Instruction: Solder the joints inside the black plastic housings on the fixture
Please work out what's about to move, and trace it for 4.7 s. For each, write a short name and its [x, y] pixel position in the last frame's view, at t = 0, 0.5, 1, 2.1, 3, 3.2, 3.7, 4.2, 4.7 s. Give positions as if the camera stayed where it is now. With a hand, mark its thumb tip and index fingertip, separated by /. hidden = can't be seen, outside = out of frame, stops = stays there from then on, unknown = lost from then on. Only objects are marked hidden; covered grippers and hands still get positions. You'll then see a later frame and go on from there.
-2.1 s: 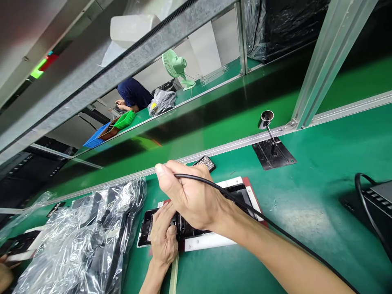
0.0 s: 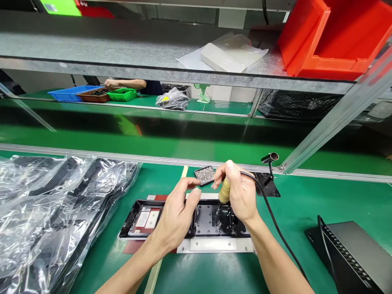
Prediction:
corded soldering iron with yellow handle: [225, 191] [227, 189] [230, 186] [227, 185] [230, 185] stops
right hand: [228, 164]/[215, 180] [224, 165]/[209, 155] [222, 167]/[206, 160] [222, 167]/[207, 175] [222, 168]/[216, 181] stops

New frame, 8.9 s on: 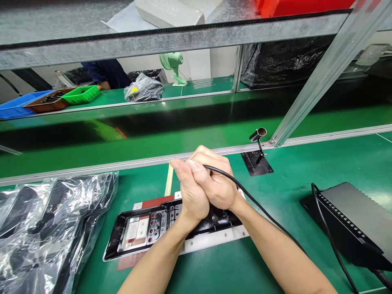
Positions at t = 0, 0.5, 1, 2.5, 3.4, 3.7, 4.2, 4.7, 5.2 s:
corded soldering iron with yellow handle: [205, 182] [205, 183] [203, 183] [193, 197] stops
left hand: [177, 159]/[207, 177] [176, 160]/[202, 178] [180, 161]/[214, 175] [172, 211]/[170, 195] stops
right hand: [188, 166]/[190, 180] [188, 167]/[190, 180] [191, 165]/[179, 179] [206, 161]/[205, 188] [211, 162]/[209, 190] [212, 162]/[210, 190] [213, 161]/[210, 190] [209, 163]/[207, 192] [208, 163]/[207, 190]

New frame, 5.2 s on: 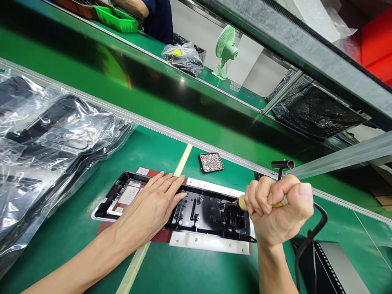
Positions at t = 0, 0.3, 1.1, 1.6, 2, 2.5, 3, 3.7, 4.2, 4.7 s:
corded soldering iron with yellow handle: [250, 203] [250, 202] [250, 202] [251, 202] [251, 203] [252, 205] [252, 206] [268, 204] [233, 221] [210, 221]
right hand: [293, 178]/[278, 204] [292, 177]/[277, 202] [295, 177]/[277, 203] [294, 177]/[276, 202] [294, 178]/[277, 204] [294, 182]/[276, 206] [289, 189]/[279, 214] [326, 186]/[308, 212] [299, 186]/[281, 229] [256, 186]/[243, 225]

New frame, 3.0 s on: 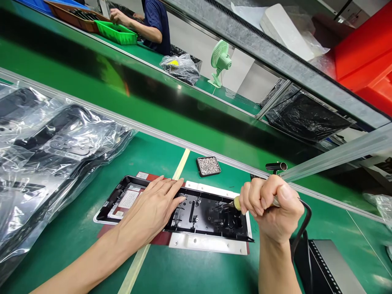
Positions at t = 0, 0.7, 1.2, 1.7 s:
corded soldering iron with yellow handle: [245, 203] [259, 200] [228, 214] [207, 215]
right hand: [276, 186]/[269, 209] [306, 181]/[292, 204] [281, 180]/[267, 216] [246, 182]/[236, 216]

